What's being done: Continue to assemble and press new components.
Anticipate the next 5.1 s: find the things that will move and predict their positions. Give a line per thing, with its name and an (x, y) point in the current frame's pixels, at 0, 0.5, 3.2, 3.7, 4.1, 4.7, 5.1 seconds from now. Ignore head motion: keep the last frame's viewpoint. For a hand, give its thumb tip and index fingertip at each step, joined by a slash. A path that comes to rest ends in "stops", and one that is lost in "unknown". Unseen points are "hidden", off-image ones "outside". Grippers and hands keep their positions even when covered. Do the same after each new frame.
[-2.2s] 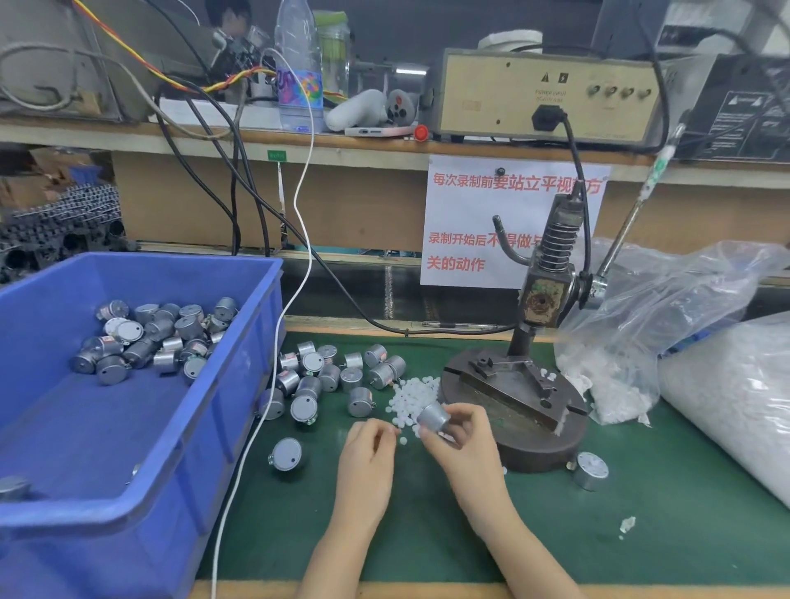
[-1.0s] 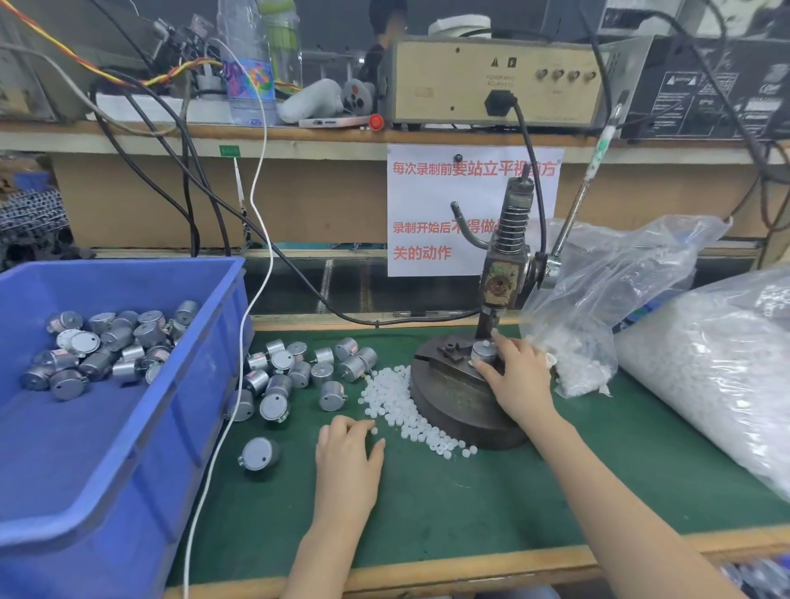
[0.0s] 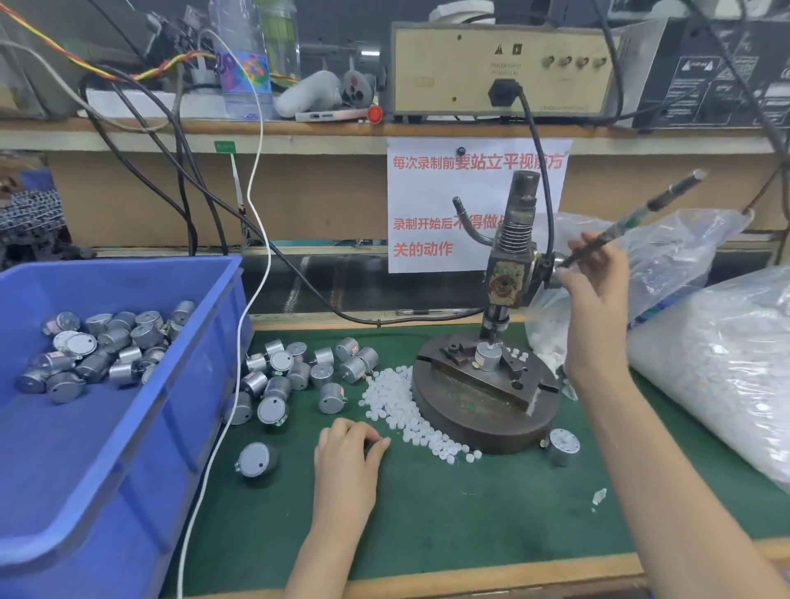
silver cylindrical motor: (488, 356) (486, 354) (537, 457) stops
silver cylindrical motor: (255, 461) (255, 461) (394, 442) (403, 431) (411, 422) (423, 407) (496, 357)
metal press lever: (631, 220) (598, 168) stops
right hand: (557, 269)/(575, 238) (475, 350)/(489, 339) (388, 433)/(383, 400) (376, 442)/(371, 398) (377, 440)/(377, 399) (408, 416)/(431, 419) (482, 352)/(511, 366)

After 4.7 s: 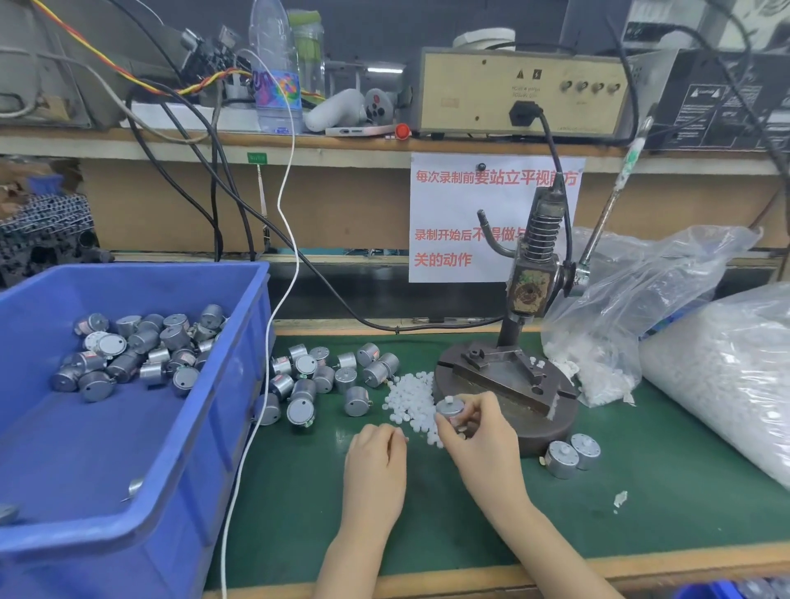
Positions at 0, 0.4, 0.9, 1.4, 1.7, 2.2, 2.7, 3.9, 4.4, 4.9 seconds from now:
silver cylindrical motor: (451, 410) (520, 363) (508, 357) (509, 362) (509, 362) (509, 362) (510, 360) (538, 463) stops
silver cylindrical motor: (357, 400) (357, 400) (357, 400) (357, 400) (357, 400) (357, 400) (357, 400) (357, 399) (401, 411) (445, 423)
metal press lever: (617, 190) (617, 190) (617, 190) (617, 190) (619, 189) (644, 239) (617, 190) stops
left hand: (393, 426)/(402, 445) (395, 428)/(401, 441) (396, 430)/(402, 444) (398, 431)/(409, 442) (399, 432)/(410, 443) (400, 431)/(412, 443) (397, 427)/(404, 439) (411, 423)/(419, 400) unknown
right hand: (435, 419)/(459, 422) (504, 359)/(534, 372) (490, 353)/(515, 340) (549, 333)/(576, 297) (576, 273)/(585, 239) (573, 256)/(586, 266) (497, 360)/(509, 342) (361, 394)/(351, 372) (359, 398)/(351, 379) (441, 414)/(438, 389)

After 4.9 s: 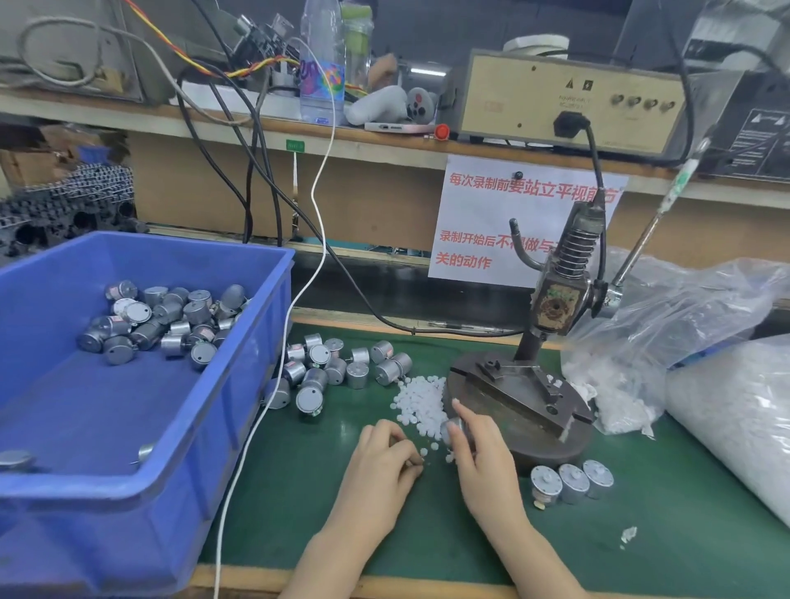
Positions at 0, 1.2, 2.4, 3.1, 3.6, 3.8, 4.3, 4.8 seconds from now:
silver cylindrical motor: (452, 431) (415, 471) (436, 445) (455, 417) (525, 381) stops
metal press lever: (659, 216) (659, 216) (659, 216) (659, 216) (659, 216) (659, 216) (662, 210) (686, 265)
left hand: (457, 449)/(454, 450) (368, 456)/(403, 452) (422, 450)/(431, 433) (382, 415)/(406, 428) (392, 434)/(407, 434) (393, 437)/(407, 435) (390, 443)/(407, 436) (391, 448)/(410, 441)
right hand: (450, 422)/(449, 396) (408, 456)/(402, 411) (419, 444)/(416, 407) (434, 432)/(455, 405) (508, 380)/(533, 373) (509, 372)/(550, 361) (600, 313)/(607, 281) (613, 286)/(628, 285)

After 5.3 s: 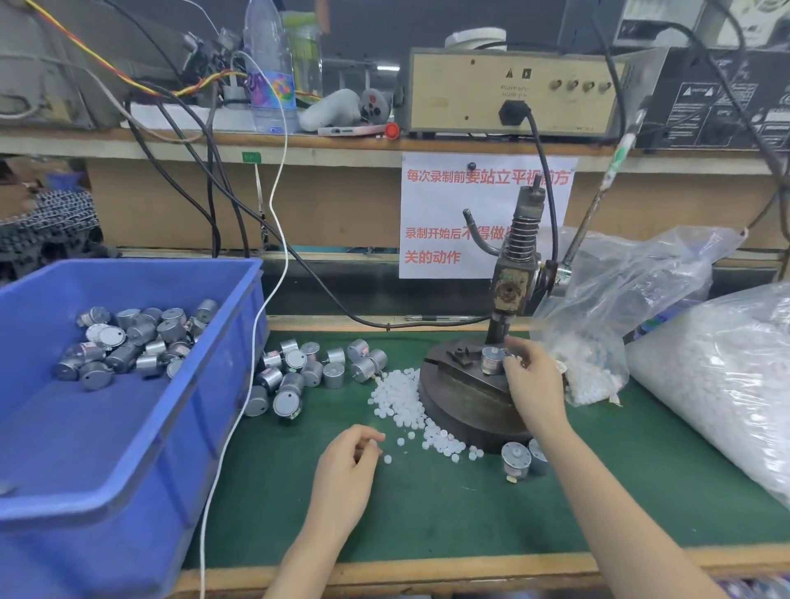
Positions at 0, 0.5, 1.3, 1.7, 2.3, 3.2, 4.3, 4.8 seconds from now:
silver cylindrical motor: (492, 359) (487, 424) (489, 464) stops
silver cylindrical motor: (288, 404) (288, 404) (290, 403) (289, 402) (396, 432) (399, 440) (388, 439) (397, 426)
left hand: (370, 444)/(388, 443) (370, 442)/(387, 444) (301, 410)/(294, 381) (291, 416)/(290, 392) (407, 430)/(407, 410) (337, 405)/(362, 431) (360, 413)/(371, 434) (406, 436)/(400, 403)
right hand: (507, 358)/(501, 338) (477, 428)/(479, 418) (397, 427)/(384, 420) (418, 430)/(405, 425) (387, 451)/(386, 397) (390, 433)/(388, 408) (377, 444)/(370, 404) (406, 415)/(388, 419)

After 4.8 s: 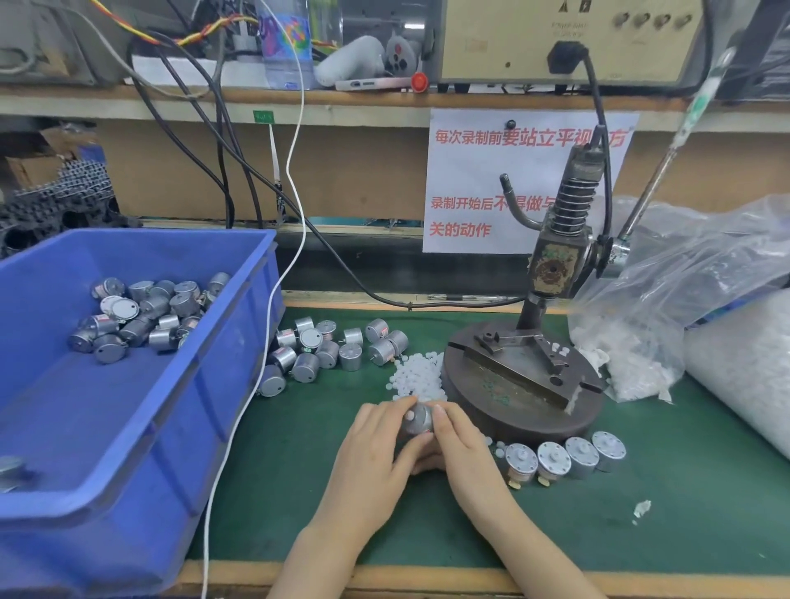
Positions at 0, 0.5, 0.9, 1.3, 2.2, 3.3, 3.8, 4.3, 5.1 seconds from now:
silver cylindrical motor: (417, 419) (428, 420) (473, 388) (532, 348) (526, 347) (528, 344) (475, 471) (495, 463) (495, 463)
left hand: (427, 429)/(421, 392) (414, 440)/(431, 409) (415, 435)/(423, 395) (433, 442)/(438, 404) (427, 439)/(436, 410) (407, 428)/(408, 427) (408, 423)/(402, 426) (402, 421)/(399, 423) (385, 412)/(388, 415)
right hand: (427, 406)/(407, 409) (406, 433)/(413, 402) (451, 392)/(471, 380) (517, 348)/(531, 339) (596, 260)/(632, 216) (512, 341)/(529, 323) (450, 483)/(463, 448) (402, 437)/(396, 397) (385, 372)/(387, 348)

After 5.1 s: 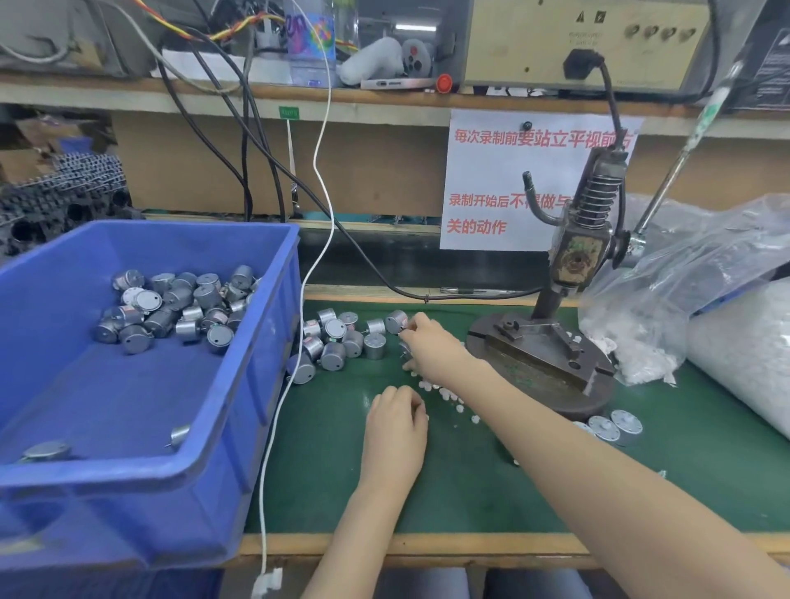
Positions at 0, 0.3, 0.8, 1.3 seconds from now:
silver cylindrical motor: (409, 346) (413, 352) (414, 361) (427, 405)
right hand: (408, 360)/(408, 338) (403, 347)/(414, 337) (400, 364)/(404, 339) (421, 396)/(421, 362)

